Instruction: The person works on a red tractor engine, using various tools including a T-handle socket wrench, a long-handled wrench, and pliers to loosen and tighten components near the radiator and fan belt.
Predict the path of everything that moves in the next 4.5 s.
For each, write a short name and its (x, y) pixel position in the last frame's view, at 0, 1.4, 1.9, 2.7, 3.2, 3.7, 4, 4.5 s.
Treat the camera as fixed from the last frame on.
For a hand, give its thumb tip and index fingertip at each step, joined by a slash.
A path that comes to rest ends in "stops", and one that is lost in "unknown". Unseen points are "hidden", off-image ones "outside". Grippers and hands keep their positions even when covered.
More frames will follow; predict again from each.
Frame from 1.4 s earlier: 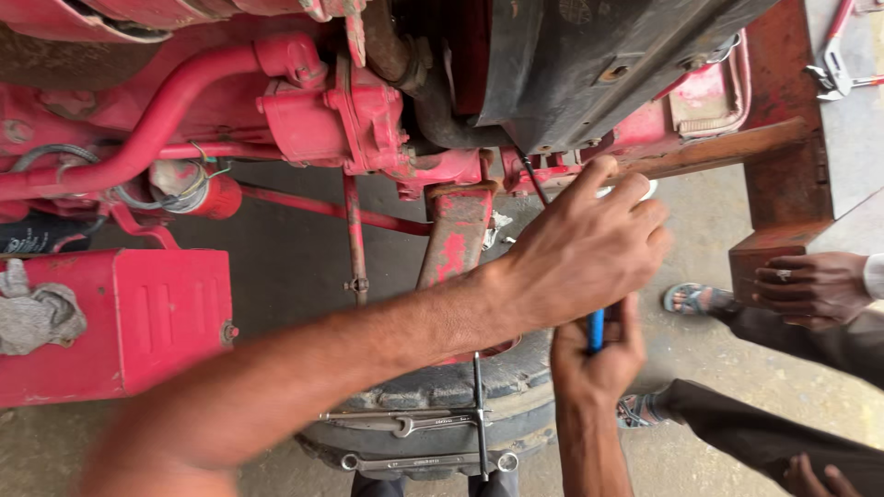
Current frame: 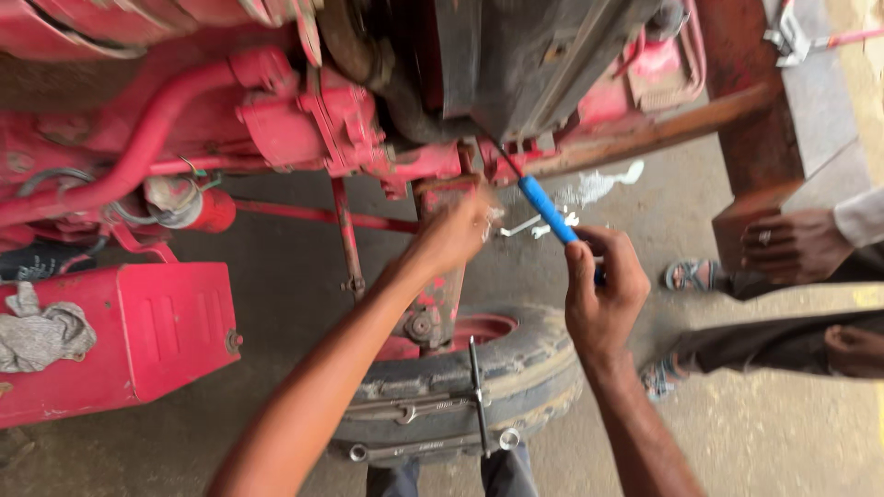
blue T-handle socket wrench: (547, 210) (557, 216) (555, 209) (546, 205) (546, 230) (552, 228) (538, 190) (545, 235)
left hand: (488, 227)/(504, 193) (412, 169)/(411, 110) (452, 177)/(454, 133) (548, 265)/(544, 239) (601, 253)/(606, 272) (634, 265)/(603, 254) (535, 247)/(536, 241) (596, 254)/(613, 280)
right hand: (575, 238)/(579, 230) (583, 240)/(577, 233) (583, 240)/(578, 233) (674, 235)/(657, 227) (449, 238)/(446, 225) (654, 241)/(628, 235) (658, 207)/(636, 209) (513, 186)/(496, 139)

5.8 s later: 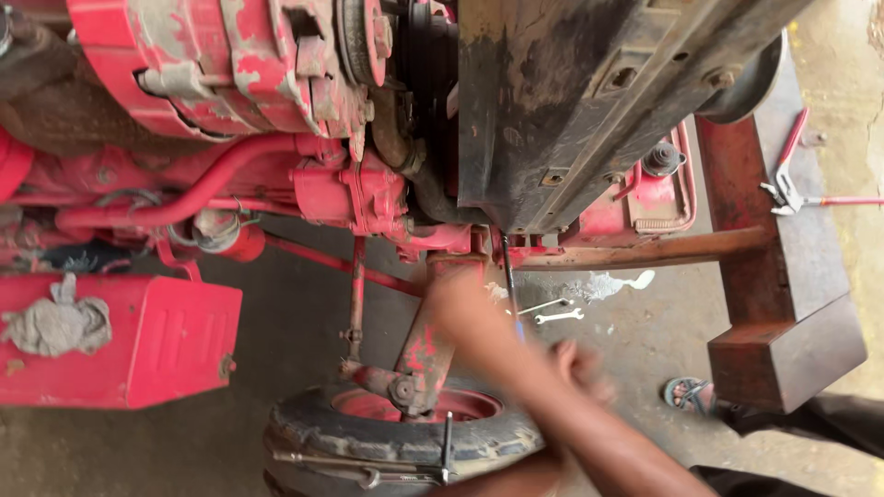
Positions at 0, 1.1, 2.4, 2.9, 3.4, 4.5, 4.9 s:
blue T-handle socket wrench: (517, 320) (517, 296) (529, 295) (514, 309) (526, 337) (517, 301) (519, 301)
left hand: (547, 352)/(557, 351) (544, 357)/(537, 368) (584, 311)/(585, 335) (567, 391)/(566, 345) (558, 348)/(549, 367) (537, 338)/(521, 362) (562, 303)/(598, 309)
right hand: (436, 293)/(438, 284) (550, 271)/(540, 247) (458, 280)/(458, 281) (599, 315)/(580, 300) (518, 267)/(517, 248) (541, 249)/(529, 212) (525, 308)/(532, 274)

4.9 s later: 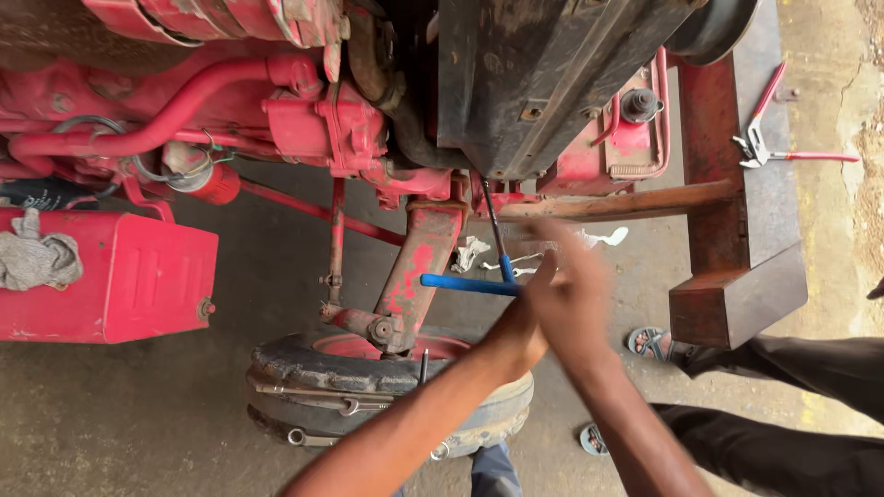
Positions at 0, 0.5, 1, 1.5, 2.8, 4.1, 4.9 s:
blue T-handle socket wrench: (504, 258) (511, 271) (494, 251) (517, 271) (523, 258) (535, 226) (540, 225)
left hand: (548, 261)/(584, 268) (511, 310)/(495, 312) (555, 240)/(594, 245) (516, 336)/(485, 298) (576, 262)/(628, 282) (558, 264)/(564, 294) (565, 377)/(578, 364)
right hand: (509, 262)/(517, 227) (586, 243)/(587, 222) (513, 265)/(516, 230) (616, 248)/(583, 237) (501, 301)/(470, 270) (512, 330)/(499, 329) (578, 243)/(578, 212)

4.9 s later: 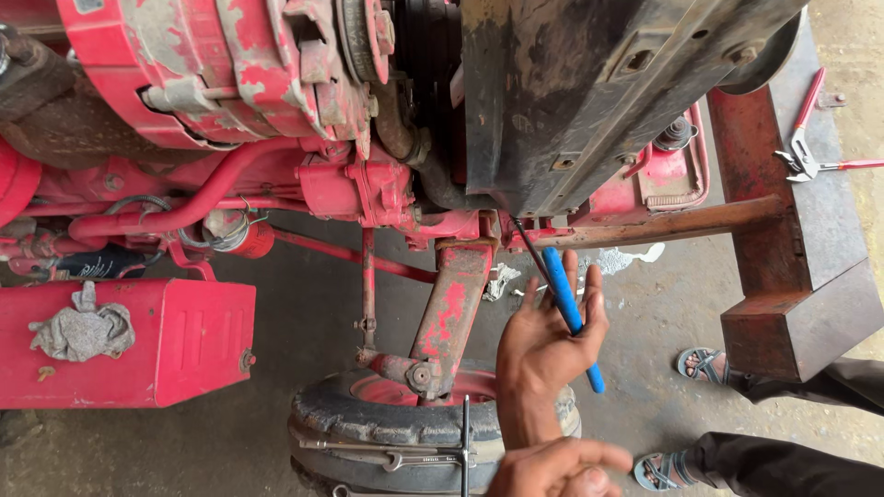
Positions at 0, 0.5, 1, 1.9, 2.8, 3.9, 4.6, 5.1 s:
blue T-handle socket wrench: (557, 286) (543, 286) (530, 304) (525, 302) (544, 307) (512, 349) (508, 360) (523, 341)
left hand: (596, 447)/(608, 430) (695, 398)/(696, 352) (512, 249)/(526, 245) (616, 324)/(630, 293) (594, 339)/(587, 329) (454, 320)/(478, 324) (477, 337)/(485, 340) (443, 306)/(462, 299)
right hand: (596, 305)/(593, 269) (563, 299)/(559, 290) (545, 335)/(548, 322) (417, 345)/(425, 336) (489, 277)/(481, 267) (490, 391)/(472, 373) (516, 392)/(524, 373) (524, 376)/(507, 363)

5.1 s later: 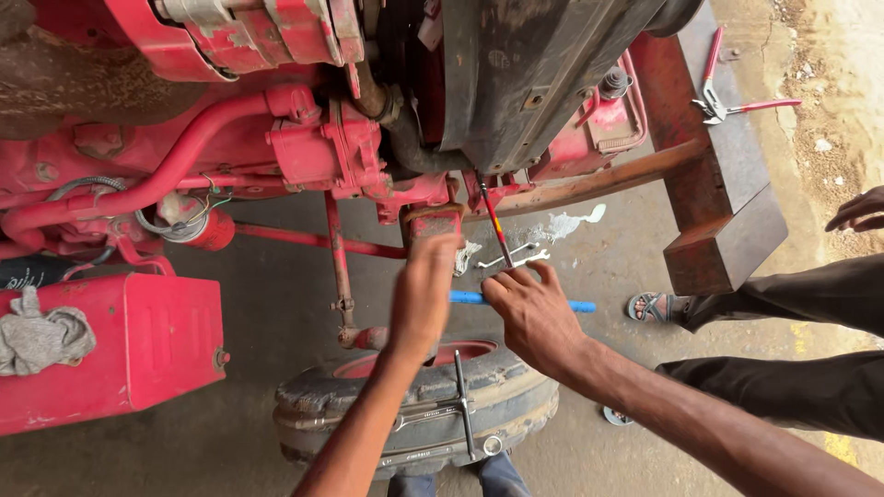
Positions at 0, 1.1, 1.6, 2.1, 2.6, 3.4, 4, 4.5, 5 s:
blue T-handle socket wrench: (512, 272) (509, 269) (500, 263) (508, 256) (510, 262) (504, 265) (487, 223) (491, 229) (514, 286)
left hand: (433, 243)/(449, 239) (488, 227)/(512, 239) (502, 227)/(520, 240) (496, 220)/(520, 237) (503, 222)/(526, 239) (499, 227)/(522, 236) (494, 198)/(509, 212) (478, 203)/(513, 215) (505, 252)/(518, 261)
right hand: (516, 310)/(497, 300) (510, 323)/(482, 298) (517, 273)/(535, 253) (492, 314)/(496, 287) (521, 310)/(527, 293) (496, 272)/(516, 235) (551, 255)/(555, 222) (524, 169)/(517, 143) (483, 357)/(460, 322)

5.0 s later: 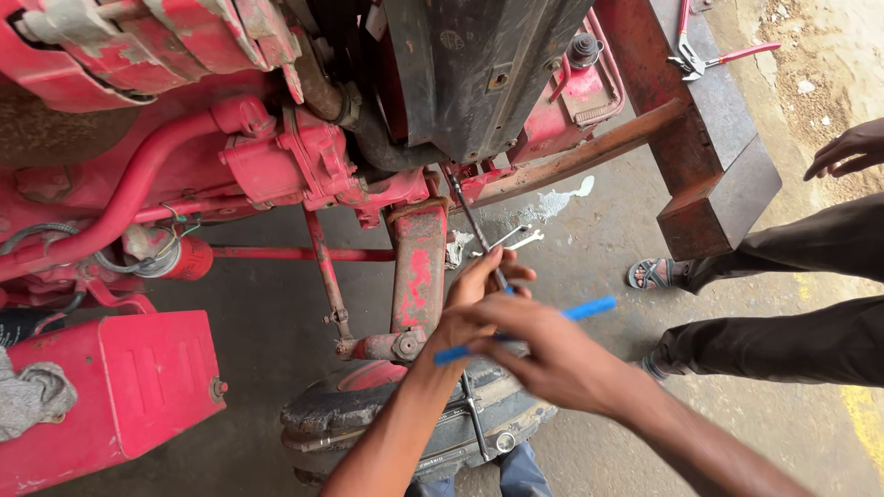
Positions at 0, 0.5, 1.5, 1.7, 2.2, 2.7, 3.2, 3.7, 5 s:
blue T-handle socket wrench: (506, 287) (494, 409) (503, 398) (477, 420) (432, 340) (541, 270) (551, 255) (551, 268) (516, 253)
left hand: (494, 250)/(509, 258) (508, 393)/(517, 420) (500, 392)/(510, 418) (467, 423)/(482, 449) (453, 314)/(465, 350) (451, 152)/(451, 132) (451, 151)/(444, 147) (437, 164)/(440, 162) (434, 166)/(444, 165)
right hand: (477, 369)/(449, 333) (542, 236)/(514, 238) (563, 239)/(554, 240) (611, 225)/(607, 235) (483, 322)/(472, 307) (551, 323)/(544, 323) (554, 313)/(544, 312) (556, 326)/(545, 325) (537, 282)/(531, 303)

